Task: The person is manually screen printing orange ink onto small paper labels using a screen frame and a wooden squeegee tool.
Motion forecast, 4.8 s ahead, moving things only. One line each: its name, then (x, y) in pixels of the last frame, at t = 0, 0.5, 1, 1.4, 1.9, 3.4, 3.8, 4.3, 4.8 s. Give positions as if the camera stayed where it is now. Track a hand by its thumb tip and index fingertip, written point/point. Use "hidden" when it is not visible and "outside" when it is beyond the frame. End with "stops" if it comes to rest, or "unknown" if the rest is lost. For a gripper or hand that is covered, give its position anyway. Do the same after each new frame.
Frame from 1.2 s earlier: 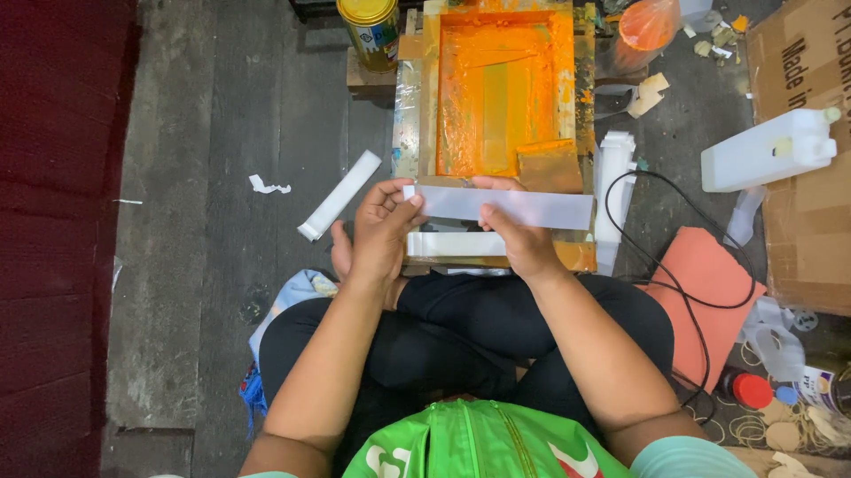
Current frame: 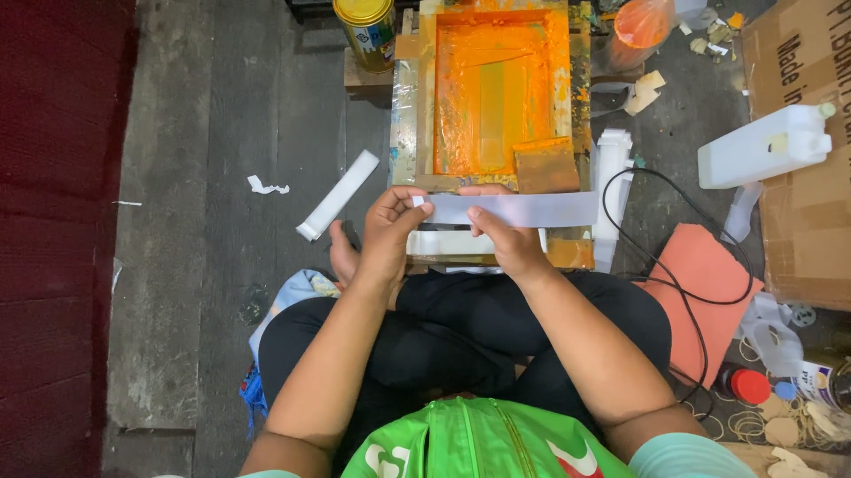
translucent white label strip: (505, 210) (475, 203) (443, 196) (427, 193) (424, 189) (395, 214) (393, 215) (397, 213) (404, 210)
left hand: (434, 206)/(426, 196) (403, 195)/(399, 185) (373, 188)/(369, 177) (354, 180)/(348, 171) (332, 170)/(343, 158) (453, 210)/(459, 186) (451, 216)/(450, 197) (450, 211)/(441, 198) (444, 207)/(438, 193)
right hand: (471, 212)/(462, 193) (482, 206)/(474, 184) (484, 201)/(479, 179) (488, 201)/(480, 179) (494, 197)/(482, 176) (463, 217)/(451, 198) (462, 219)/(450, 200) (466, 216)/(453, 196) (473, 209)/(458, 188)

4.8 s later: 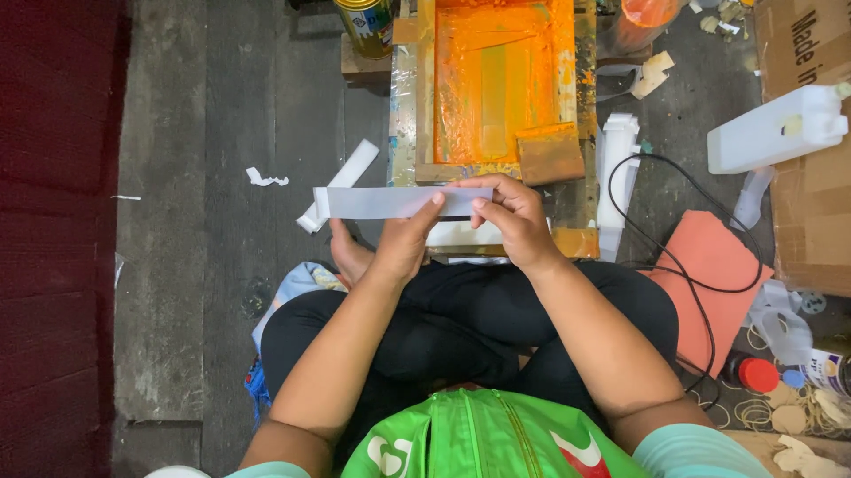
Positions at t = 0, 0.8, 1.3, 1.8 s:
translucent white label strip: (403, 202) (420, 191) (430, 185) (440, 177)
left hand: (444, 198)/(438, 184) (420, 184)/(427, 169) (407, 179)/(415, 162) (373, 174)/(389, 158)
right hand: (472, 200)/(457, 179) (495, 191)/(484, 169) (508, 184)/(497, 163) (521, 183)/(510, 161)

